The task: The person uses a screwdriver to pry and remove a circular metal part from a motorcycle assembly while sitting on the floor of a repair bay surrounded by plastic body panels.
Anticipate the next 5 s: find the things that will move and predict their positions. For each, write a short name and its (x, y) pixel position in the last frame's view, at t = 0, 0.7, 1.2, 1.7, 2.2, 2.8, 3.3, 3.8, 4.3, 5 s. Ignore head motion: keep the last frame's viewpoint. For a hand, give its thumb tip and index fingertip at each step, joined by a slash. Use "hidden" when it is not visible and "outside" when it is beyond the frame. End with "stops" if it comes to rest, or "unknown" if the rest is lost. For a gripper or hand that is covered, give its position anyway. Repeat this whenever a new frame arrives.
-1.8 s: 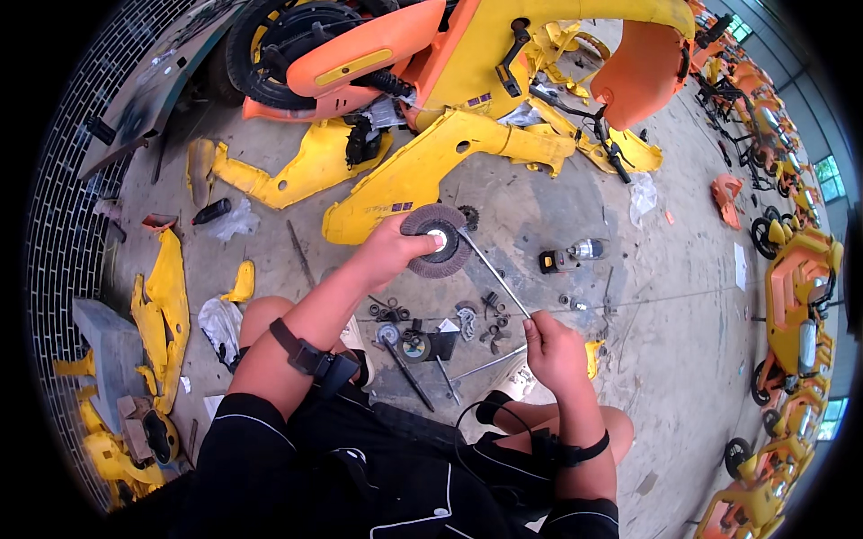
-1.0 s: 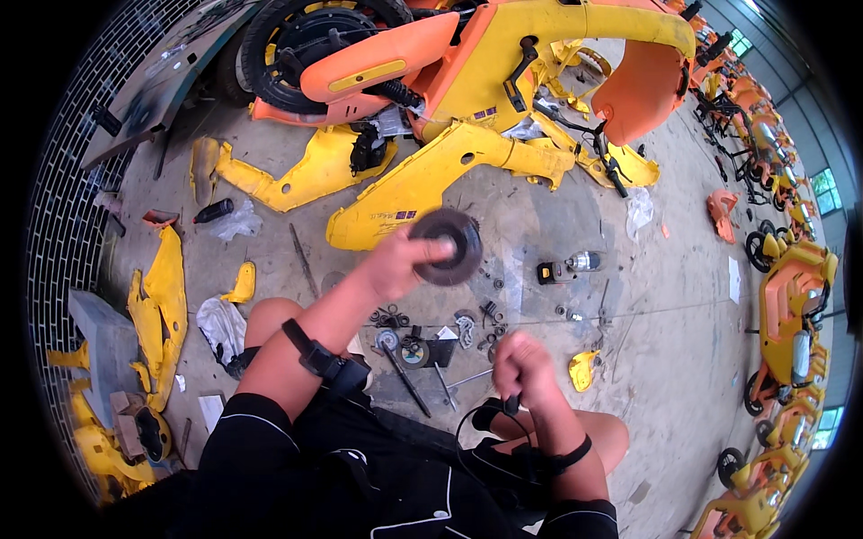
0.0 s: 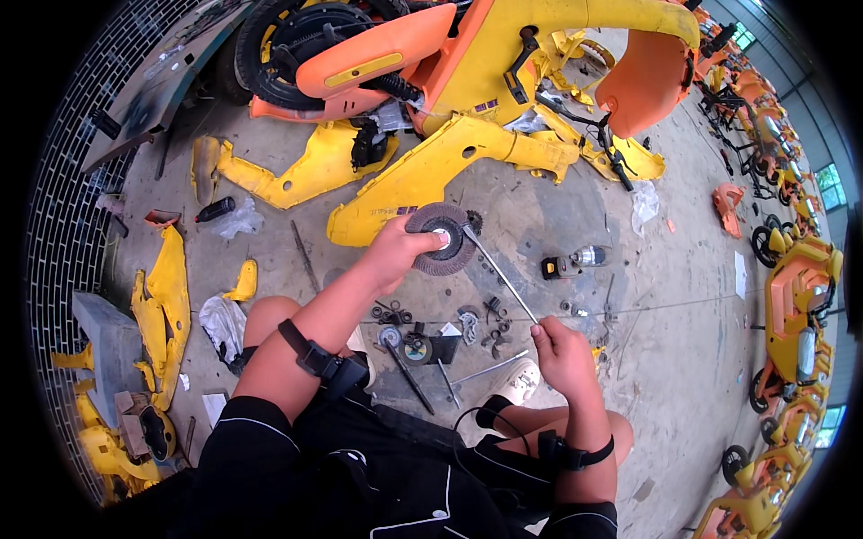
round abrasive flap disc: (441, 239) (444, 242) (466, 285) (436, 238) (442, 246) (433, 248) stops
long black-handled screwdriver: (519, 299) (507, 309) (589, 279) (510, 295) (516, 300) (501, 314) (503, 310) (513, 298) (514, 301) (490, 321)
left hand: (444, 239)/(451, 220) (447, 242)/(455, 219) (466, 286)/(479, 266) (437, 239)/(445, 220) (445, 248)/(453, 230) (438, 253)/(450, 229) (435, 252)/(448, 232) (437, 243)/(446, 224) (439, 244)/(448, 223) (438, 252)/(453, 231)
right hand: (534, 328)/(541, 334) (516, 332)/(513, 351) (591, 288)/(572, 307) (526, 325)/(534, 331) (529, 326)/(537, 334) (516, 338)/(514, 360) (515, 336)/(518, 349) (525, 324)/(533, 334) (525, 325)/(532, 335) (509, 342)/(503, 365)

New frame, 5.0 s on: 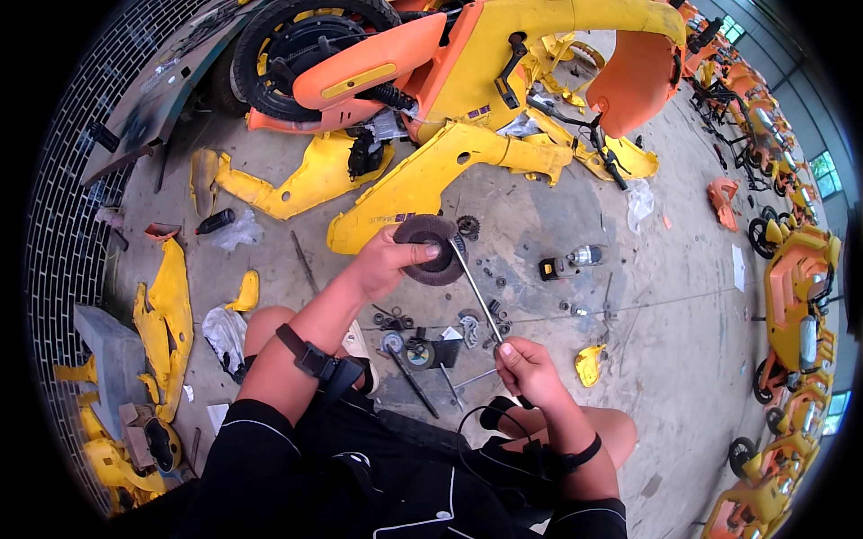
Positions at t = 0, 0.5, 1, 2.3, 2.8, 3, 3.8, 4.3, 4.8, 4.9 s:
round abrasive flap disc: (430, 249) (440, 254) (440, 249) (452, 290) (436, 253) (440, 255) (434, 253) (448, 235) (439, 247) (437, 253)
long black-handled screwdriver: (489, 321) (520, 290) (519, 301) (596, 282) (518, 301) (519, 302) (499, 315) (479, 319) (549, 291) (523, 278)
left hand: (436, 255)/(450, 235) (440, 255)/(452, 235) (443, 252)/(451, 233) (453, 292)/(467, 274) (439, 252)/(449, 235) (444, 255)/(452, 238) (439, 255)/(450, 234) (449, 237)/(461, 214) (439, 250)/(451, 230) (435, 252)/(452, 232)
right hand: (509, 340)/(504, 363) (530, 320)/(527, 340) (533, 326)/(542, 333) (594, 290)/(575, 310) (533, 326)/(543, 334) (531, 324)/(542, 332) (508, 337)/(508, 360) (489, 344)/(475, 370) (555, 296)/(539, 315) (527, 308)/(520, 329)

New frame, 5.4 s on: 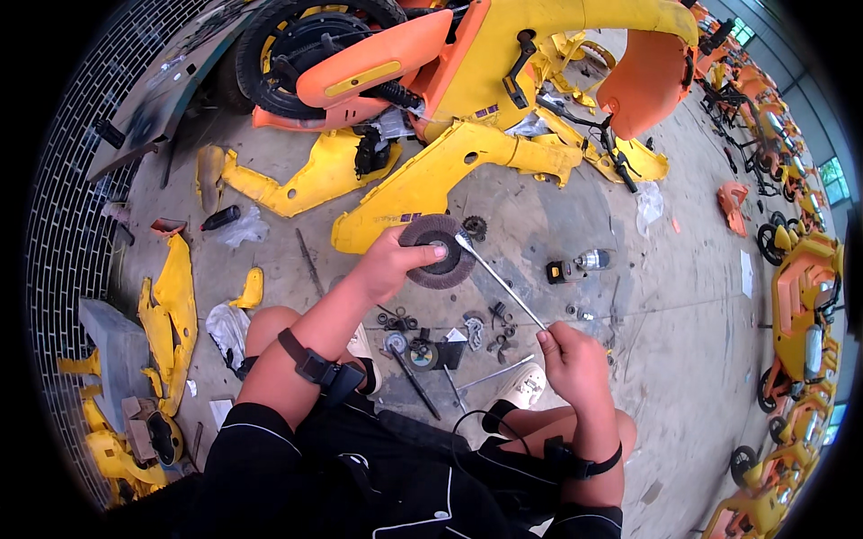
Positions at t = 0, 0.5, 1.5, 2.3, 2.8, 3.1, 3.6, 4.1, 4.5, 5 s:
round abrasive flap disc: (438, 251) (440, 261) (434, 255) (435, 257) (432, 251) (437, 256) (430, 260) (449, 294) (429, 261) (429, 263)
long black-handled screwdriver: (523, 306) (514, 311) (521, 303) (516, 305) (516, 303) (515, 302) (502, 310) (650, 288) (524, 289) (517, 309)
left hand: (440, 253)/(451, 230) (443, 261)/(455, 240) (437, 256)/(448, 236) (437, 256)/(446, 235) (436, 252)/(446, 231) (440, 258)/(450, 235) (435, 263)/(445, 241) (443, 293)/(451, 275) (428, 263)/(443, 241) (432, 267)/(444, 244)

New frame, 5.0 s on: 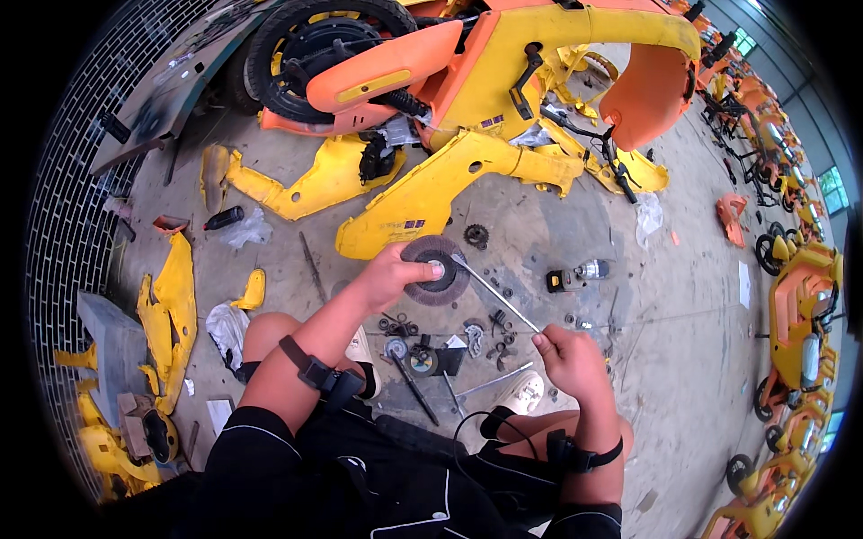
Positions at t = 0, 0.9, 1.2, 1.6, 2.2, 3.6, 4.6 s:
round abrasive flap disc: (434, 269) (407, 292) (426, 274) (442, 284) (468, 325) (458, 280) (425, 249)
long black-handled screwdriver: (519, 315) (490, 348) (493, 332) (564, 311) (529, 297) (532, 299) (495, 319)
left hand: (437, 273)/(449, 252) (410, 297)/(425, 281) (430, 277)/(442, 256) (446, 290)/(460, 267) (471, 329)/(484, 317) (452, 276)/(463, 262) (424, 244)/(430, 232)
right hand: (535, 338)/(550, 349) (508, 370)/(512, 389) (499, 352)/(501, 369) (564, 316)/(549, 339) (502, 315)/(499, 318) (521, 316)/(516, 314) (516, 344)/(515, 338)

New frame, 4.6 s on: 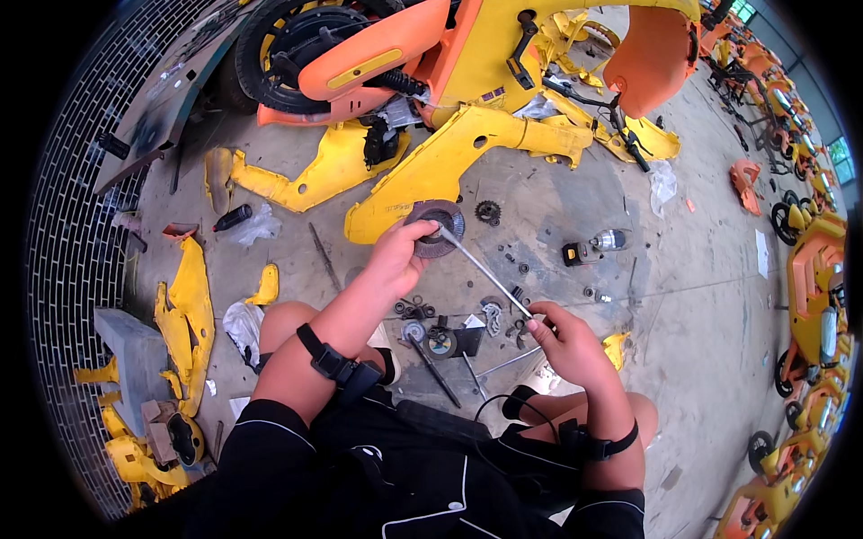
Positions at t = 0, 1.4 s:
long black-handled screwdriver: (510, 296) (485, 297)
right hand: (533, 322)/(532, 315) (491, 315)/(485, 328)

